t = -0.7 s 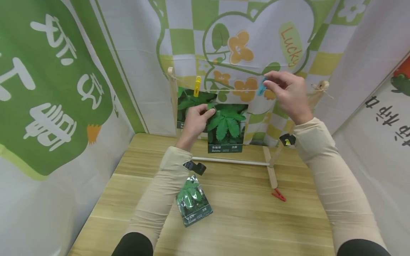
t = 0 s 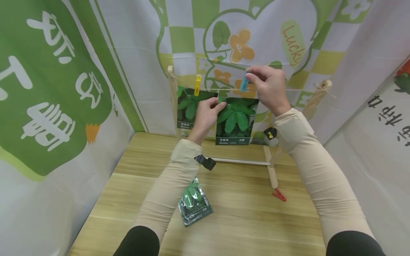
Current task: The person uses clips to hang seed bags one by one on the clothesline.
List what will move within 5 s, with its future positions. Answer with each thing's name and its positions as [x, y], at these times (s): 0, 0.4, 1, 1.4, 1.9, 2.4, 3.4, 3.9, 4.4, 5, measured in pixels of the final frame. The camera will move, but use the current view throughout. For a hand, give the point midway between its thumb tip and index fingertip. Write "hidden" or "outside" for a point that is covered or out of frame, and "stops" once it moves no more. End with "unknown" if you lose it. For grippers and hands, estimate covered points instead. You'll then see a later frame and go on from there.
blue clip: [244, 84] [242, 89] [242, 93] stops
left hand: [219, 106] [222, 100] [221, 99] [218, 102] [216, 105] [212, 107] [202, 120] [193, 128] [184, 137] [178, 149]
right hand: [238, 76] [236, 81] [237, 84] [236, 86] [237, 90] [244, 94] [260, 120] [265, 134] [268, 143] [270, 155]

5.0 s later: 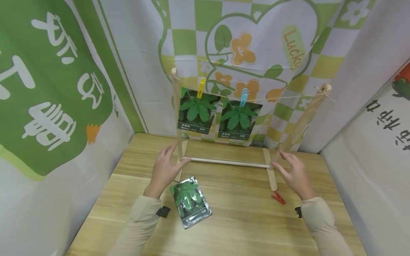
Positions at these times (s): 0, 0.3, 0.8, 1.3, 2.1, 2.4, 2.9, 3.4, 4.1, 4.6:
left hand: [178, 150] [174, 157] [172, 167] [175, 177] [175, 185] [175, 188] [176, 189] [177, 188] [173, 192] [174, 192]
right hand: [270, 158] [270, 164] [270, 171] [269, 177] [271, 187] [270, 191] [266, 193] [268, 196] stops

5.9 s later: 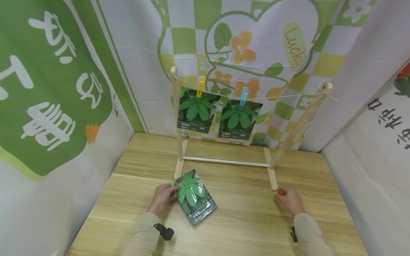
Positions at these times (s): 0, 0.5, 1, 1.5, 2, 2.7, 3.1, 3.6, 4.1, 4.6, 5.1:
green seed bag: [194, 197] [194, 195] [194, 191] [193, 184] [194, 177] [202, 168] [206, 161] [211, 154] [220, 150] [233, 144] [252, 142]
red clip: [281, 192] [284, 186] [290, 179] [294, 172] [298, 164] [302, 152] [305, 144] [305, 132] [306, 121] [304, 110] [299, 102]
left hand: [175, 184] [175, 181] [176, 176] [175, 168] [177, 161] [184, 153] [187, 147] [191, 141] [198, 136] [211, 132] [231, 129]
right hand: [269, 191] [271, 184] [276, 177] [279, 170] [284, 161] [288, 150] [292, 143] [293, 132] [294, 122] [292, 112] [291, 101]

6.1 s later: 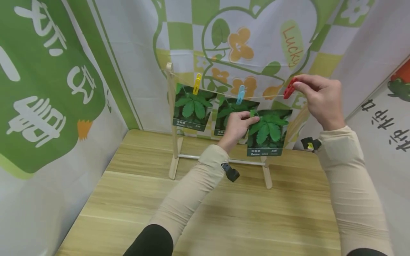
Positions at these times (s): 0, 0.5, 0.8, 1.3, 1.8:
green seed bag: [268, 132] [277, 126] stops
red clip: [290, 89] [287, 90] [287, 92] [286, 94] [286, 99]
left hand: [251, 117] [260, 113] [261, 113] [260, 107] [257, 111]
right hand: [285, 83] [281, 82] [281, 85] [280, 90] [280, 93]

